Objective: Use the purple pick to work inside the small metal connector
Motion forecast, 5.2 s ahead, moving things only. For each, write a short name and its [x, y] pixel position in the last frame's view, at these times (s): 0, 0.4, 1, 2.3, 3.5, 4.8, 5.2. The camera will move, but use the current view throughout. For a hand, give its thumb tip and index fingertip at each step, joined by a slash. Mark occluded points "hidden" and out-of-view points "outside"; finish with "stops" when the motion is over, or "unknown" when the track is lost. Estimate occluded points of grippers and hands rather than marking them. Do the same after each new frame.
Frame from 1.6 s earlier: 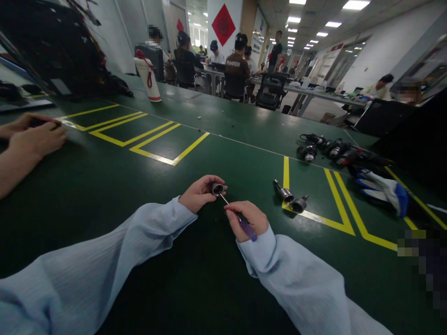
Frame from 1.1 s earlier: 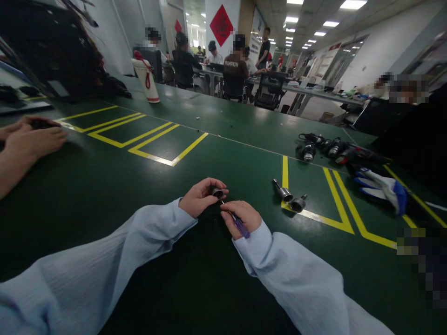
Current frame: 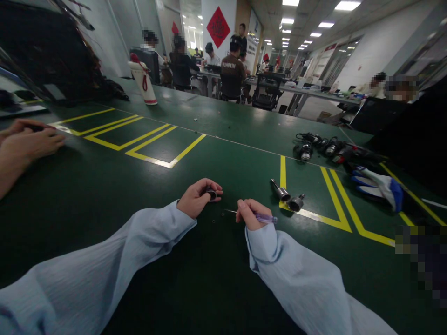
small metal socket connector: [211, 195] [213, 195] [215, 194] [215, 196] [214, 191] [193, 219] [197, 223]
purple-handled metal pick: [253, 216] [251, 212] [249, 212] [234, 218] [245, 216] [234, 235] [230, 243]
left hand: [215, 196]/[216, 192] [215, 199]/[218, 192] [216, 201]/[223, 188] [218, 199]/[222, 192] [218, 197]/[216, 184] [195, 224]/[196, 207] [200, 227]/[200, 210]
right hand: [239, 200]/[238, 219] [236, 196]/[236, 216] [237, 198]/[234, 215] [227, 211]/[219, 211] [232, 211]/[227, 217] [227, 216]/[224, 245] [219, 236]/[209, 246]

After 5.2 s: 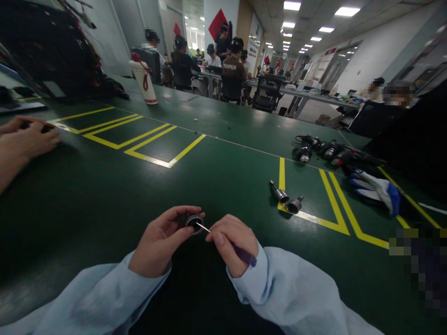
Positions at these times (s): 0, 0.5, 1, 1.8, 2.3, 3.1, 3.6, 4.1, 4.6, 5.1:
small metal socket connector: [194, 223] [192, 228] [194, 225] [229, 181] stops
purple-handled metal pick: [228, 245] [224, 254] [232, 245] [251, 194] [252, 195] [252, 192] [248, 197] [245, 195] stops
left hand: [197, 228]/[198, 211] [196, 226]/[199, 218] [198, 228]/[202, 215] [236, 189]/[234, 176] [236, 190]/[234, 176] [234, 189]/[231, 176] stops
right hand: [216, 237]/[206, 247] [211, 248]/[202, 254] [223, 234]/[213, 248] [240, 188]/[243, 191] [245, 189]/[244, 194] [245, 185]/[241, 190] [241, 190]/[244, 194] [245, 189]/[239, 192] [244, 192]/[242, 195] [244, 193]/[241, 196]

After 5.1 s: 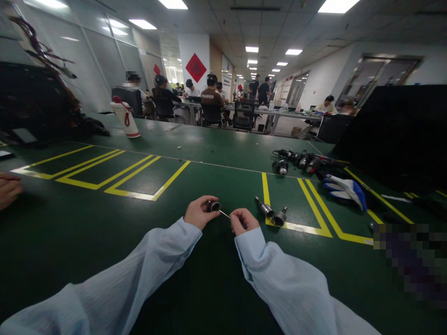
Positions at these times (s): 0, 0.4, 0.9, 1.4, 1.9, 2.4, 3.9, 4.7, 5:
left hand: [221, 214]/[218, 201] [222, 214]/[218, 201] [221, 215]/[219, 202] [219, 211]/[217, 202] [217, 213]/[213, 210] [218, 208]/[210, 209] [218, 207]/[210, 209] [219, 213]/[212, 214] [219, 212]/[213, 213]

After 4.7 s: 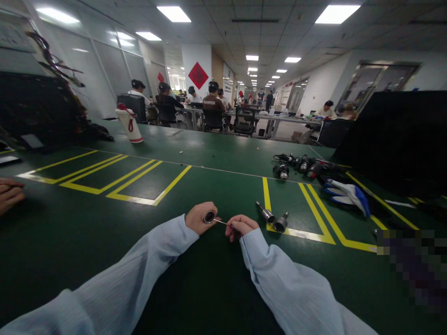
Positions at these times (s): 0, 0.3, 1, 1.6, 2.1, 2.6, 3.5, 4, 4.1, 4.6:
right hand: [231, 223]/[228, 225] [231, 223]/[229, 226] [234, 224]/[231, 227] [233, 225]/[230, 228] [233, 224]/[230, 227] [233, 225]/[230, 228] [228, 227]/[224, 231] [221, 228]/[217, 229] stops

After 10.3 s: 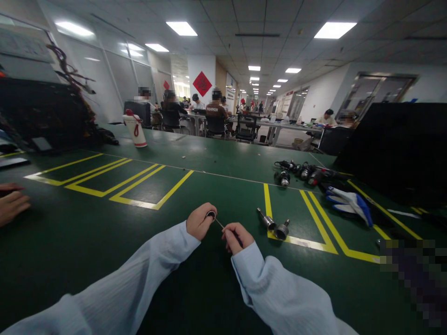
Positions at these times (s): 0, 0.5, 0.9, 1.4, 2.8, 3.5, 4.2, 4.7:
small metal socket connector: [210, 216] [208, 214] [207, 215] [211, 214] [213, 222] [215, 225] stops
left hand: [211, 216]/[216, 218] [208, 215]/[213, 215] [206, 215]/[211, 217] [212, 219]/[216, 216] [217, 224]/[216, 223] [224, 229]/[217, 227] [225, 231]/[218, 229] [225, 228]/[222, 226]
right hand: [225, 231]/[221, 233] [223, 235]/[218, 234] [222, 238]/[216, 236] [226, 233]/[222, 233] [227, 235]/[224, 238] [232, 235]/[228, 239] [235, 232]/[233, 236] [235, 229]/[234, 231]

